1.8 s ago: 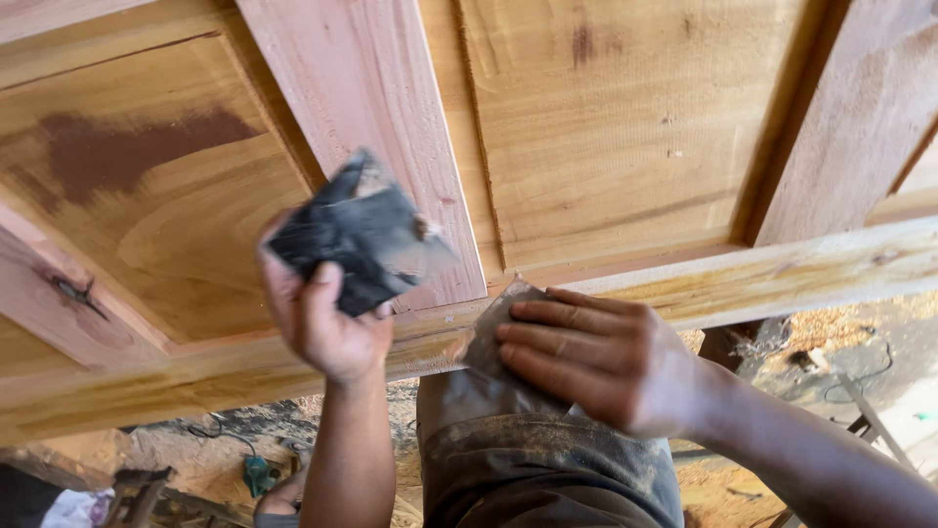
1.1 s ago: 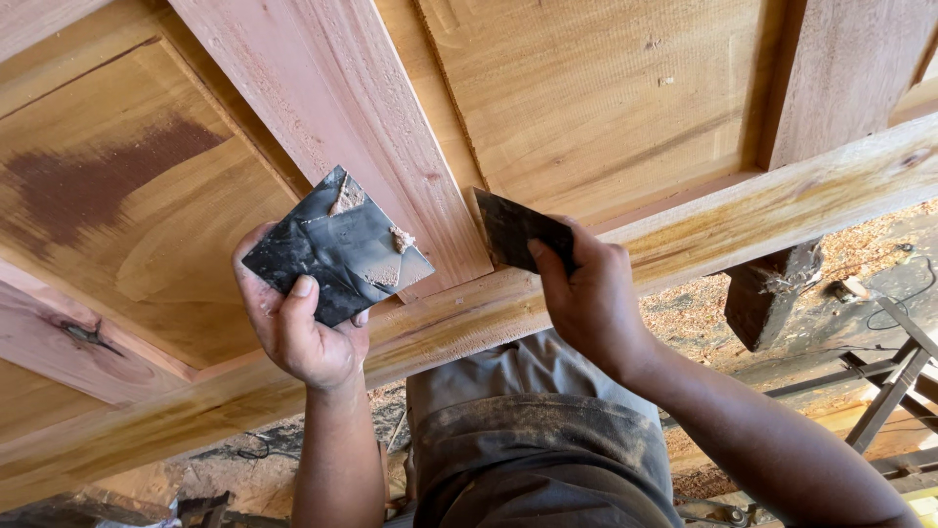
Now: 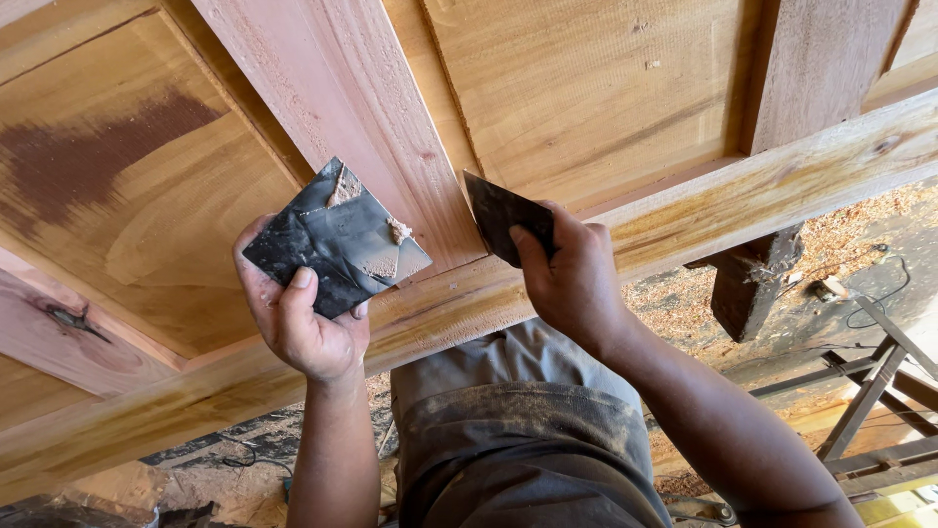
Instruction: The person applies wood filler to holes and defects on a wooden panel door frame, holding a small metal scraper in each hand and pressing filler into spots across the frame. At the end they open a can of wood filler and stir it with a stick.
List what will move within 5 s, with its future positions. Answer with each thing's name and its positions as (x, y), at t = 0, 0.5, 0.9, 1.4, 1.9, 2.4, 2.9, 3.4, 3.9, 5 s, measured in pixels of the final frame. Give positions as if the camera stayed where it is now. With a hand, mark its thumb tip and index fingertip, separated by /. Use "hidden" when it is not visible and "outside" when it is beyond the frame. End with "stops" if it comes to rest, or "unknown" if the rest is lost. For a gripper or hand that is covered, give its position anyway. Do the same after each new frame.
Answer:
dark square metal scraper: (337, 239) (408, 242) (441, 231) (347, 236) (344, 251) (353, 252) (433, 248) (389, 245) (388, 247) (553, 20)
dark square metal scraper: (507, 221) (579, 269) (574, 287) (515, 302) (523, 271) (509, 298) (545, 252) (554, 195) (508, 213) (771, 67)
left hand: (304, 276)/(278, 216) (382, 268)/(363, 222) (407, 252)/(391, 200) (333, 255)/(311, 216) (325, 274)/(302, 239) (331, 274)/(311, 240) (411, 268)/(400, 235) (366, 268)/(347, 229) (365, 274)/(345, 234) (518, 70)/outside
right hand: (517, 227)/(513, 217) (601, 284)/(612, 254) (587, 295)/(588, 272) (553, 286)/(497, 295) (539, 294)/(502, 267) (512, 318)/(482, 295) (550, 269)/(547, 231) (562, 197)/(560, 174) (508, 232)/(504, 195) (800, 120)/(810, 59)

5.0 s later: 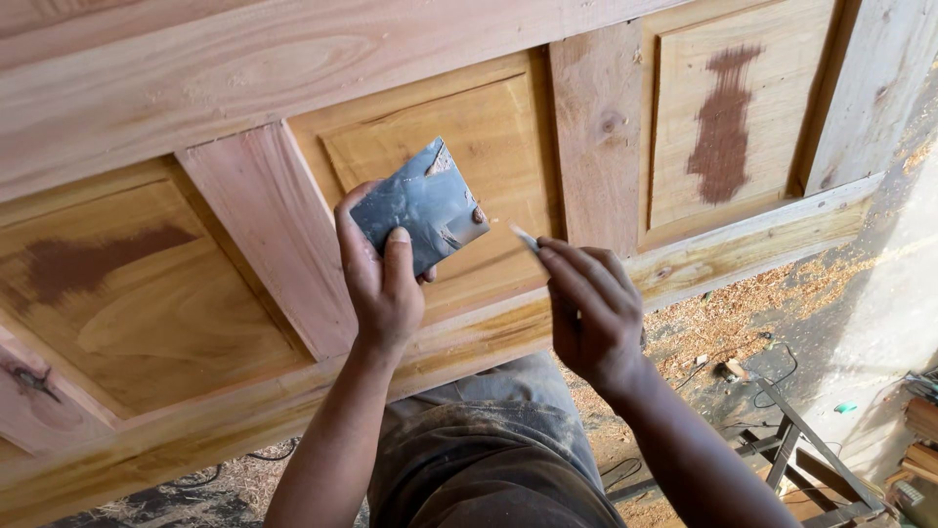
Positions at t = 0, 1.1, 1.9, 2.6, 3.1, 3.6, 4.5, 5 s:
dark square metal scraper: (421, 208) (423, 201) (395, 207) (400, 205) (406, 214) (421, 215) (494, 254) (507, 270)
dark square metal scraper: (533, 248) (573, 103) (578, 96) (571, 44) (565, 44) (567, 207) (602, 308) (541, 330)
left hand: (400, 234)/(377, 185) (401, 222)/(392, 177) (373, 229)/(363, 180) (380, 218)/(367, 172) (385, 228)/(372, 181) (395, 226)/(391, 183) (469, 256)/(479, 217) (487, 281)/(492, 242)
right hand: (556, 275)/(545, 249) (582, 111)/(591, 72) (581, 114)/(587, 72) (582, 18)/outside (564, 3)/outside (570, 209)/(578, 182) (604, 315)/(598, 296) (541, 354)/(533, 325)

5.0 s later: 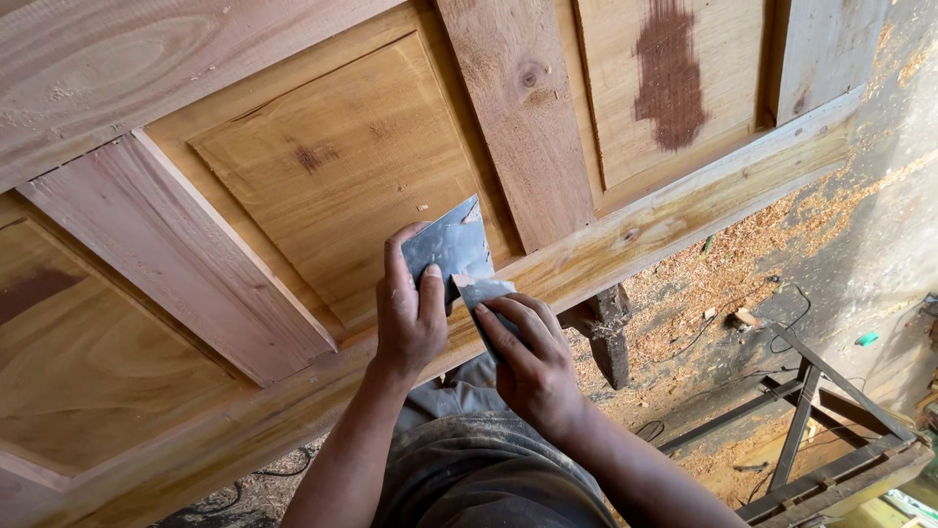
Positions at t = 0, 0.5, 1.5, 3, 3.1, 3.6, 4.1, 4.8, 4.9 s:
dark square metal scraper: (448, 252) (452, 290) (425, 258) (553, 499) (552, 486) (780, 347) (728, 342) (492, 341) (493, 329)
dark square metal scraper: (491, 312) (598, 241) (527, 343) hidden hidden (909, 327) (848, 299) (607, 214) (544, 207)
left hand: (428, 268)/(427, 225) (432, 288)/(440, 254) (404, 261)/(409, 226) (543, 523)/(531, 498) (544, 506)/(529, 479) (769, 362)/(758, 319) (714, 359)/(683, 315) (502, 355)/(474, 354) (505, 343)/(477, 343)
right hand: (497, 338)/(479, 309) (617, 232)/(612, 214) (550, 347)/(533, 332) outside outside (927, 319)/(916, 302) (849, 291)/(828, 281) (610, 212)/(582, 210) (553, 201)/(539, 210)

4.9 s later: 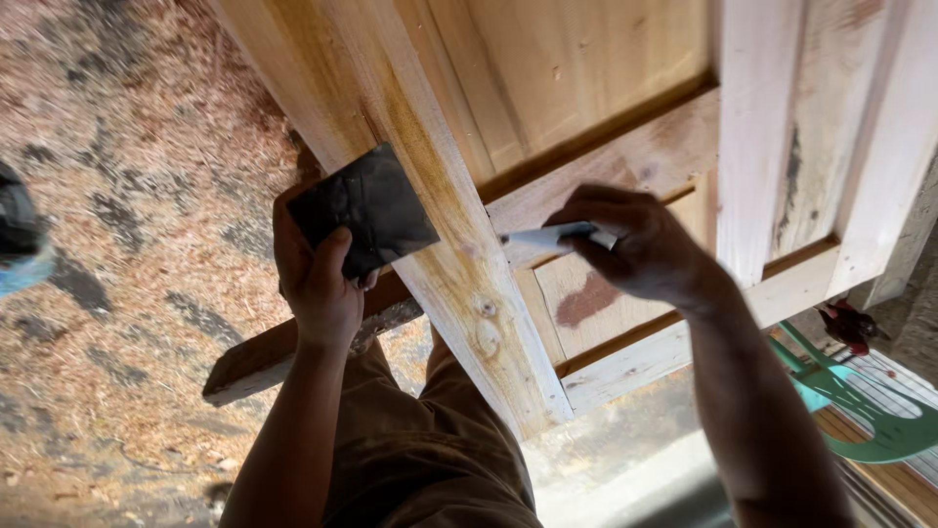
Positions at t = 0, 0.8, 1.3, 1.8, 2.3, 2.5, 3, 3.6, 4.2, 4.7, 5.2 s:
dark square metal scraper: (363, 210) (401, 253) (413, 258) (416, 270) (430, 273) (428, 276) (356, 266) (360, 279) (451, 293) (513, 290) (585, 218)
dark square metal scraper: (553, 236) (520, 236) (525, 222) (518, 274) (501, 323) (534, 300) (519, 258) (476, 244) (529, 365) (577, 391) (628, 295)
left hand: (346, 229)/(328, 190) (376, 264)/(373, 224) (388, 271)/(385, 228) (395, 280)/(389, 240) (410, 286)/(402, 244) (406, 291)/(396, 245) (338, 286)/(330, 264) (337, 292)/(326, 255) (434, 303)/(432, 265) (508, 291)/(511, 257) (579, 227)/(578, 187)
right hand: (559, 243)/(553, 232) (540, 239)/(506, 235) (532, 250)/(510, 219) (541, 275)/(525, 282) (523, 344)/(520, 324) (544, 324)/(547, 300) (526, 268)/(527, 245) (495, 261)/(483, 233) (513, 384)/(527, 355) (581, 389)/(580, 376) (641, 302)/(634, 291)

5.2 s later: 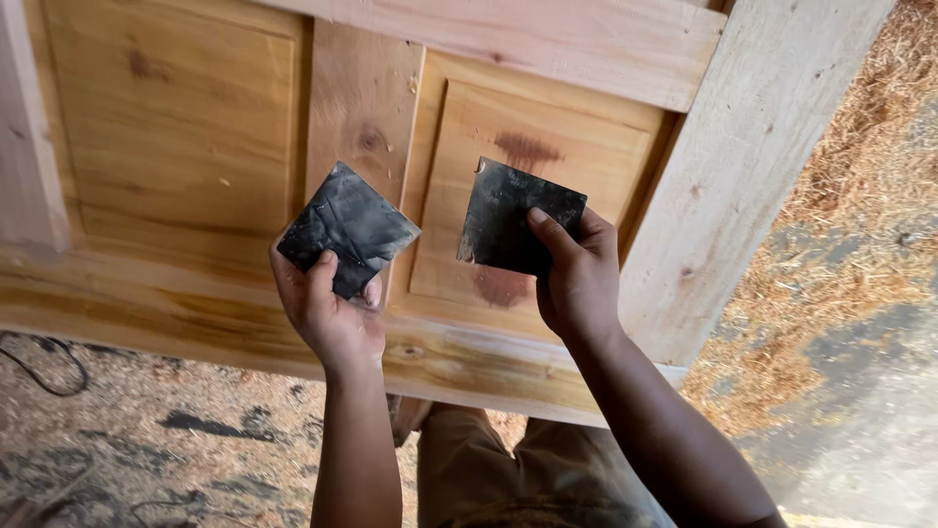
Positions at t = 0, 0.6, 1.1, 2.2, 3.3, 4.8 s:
dark square metal scraper: (349, 230) (379, 205) (398, 190) (310, 131) stops
dark square metal scraper: (519, 220) (527, 224) (525, 219) (468, 120) (461, 117) (449, 114)
left hand: (334, 250)/(305, 223) (360, 216)/(344, 170) (375, 191)/(374, 144) (295, 155)/(254, 130) stops
right hand: (540, 213)/(530, 207) (543, 221)/(534, 210) (534, 210)/(525, 200) (472, 114)/(467, 113) (471, 115)/(470, 120) (462, 121)/(468, 129)

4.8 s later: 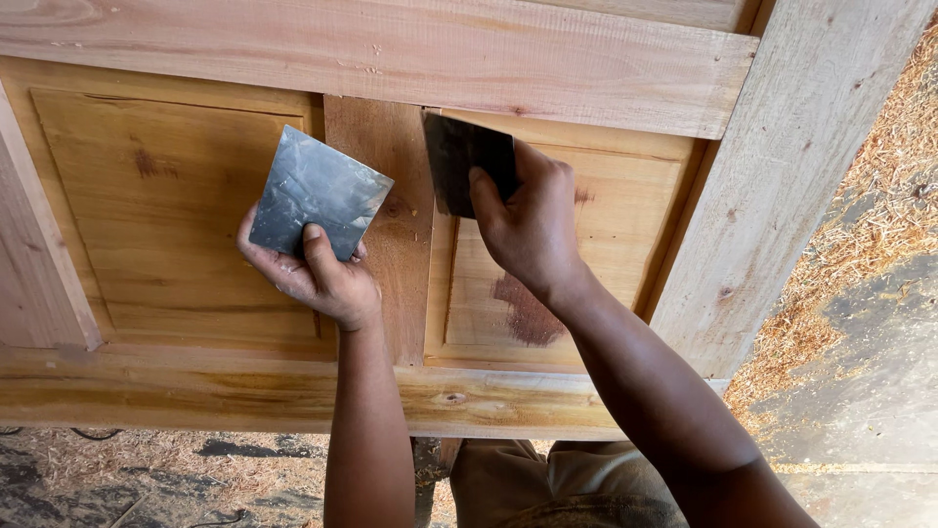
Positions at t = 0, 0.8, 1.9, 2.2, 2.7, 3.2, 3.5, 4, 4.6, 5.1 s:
dark square metal scraper: (321, 197) (362, 214) (346, 214) (385, 235) (369, 338) (391, 379) (364, 387) (290, 348) (248, 358) (268, 375)
dark square metal scraper: (469, 166) (480, 268) (439, 138) (451, 233) (511, 303) (484, 348) (459, 362) (366, 338) (360, 289) (325, 357)
left hand: (310, 223)/(262, 202) (348, 236)/(310, 197) (341, 245)/(299, 220) (367, 262)/(338, 231) (352, 360)/(332, 322) (375, 392)/(362, 354) (352, 396)/(334, 359) (279, 373)/(263, 341) (247, 377)/(216, 345) (265, 393)/(243, 361)
right hand: (483, 172)/(490, 178) (509, 232)/(473, 243) (471, 137)/(449, 135) (472, 250)/(456, 222) (525, 304)/(521, 292) (495, 349)/(483, 340) (465, 361)/(458, 356) (383, 342)/(358, 328) (368, 284)/(350, 276) (347, 372)/(316, 365)

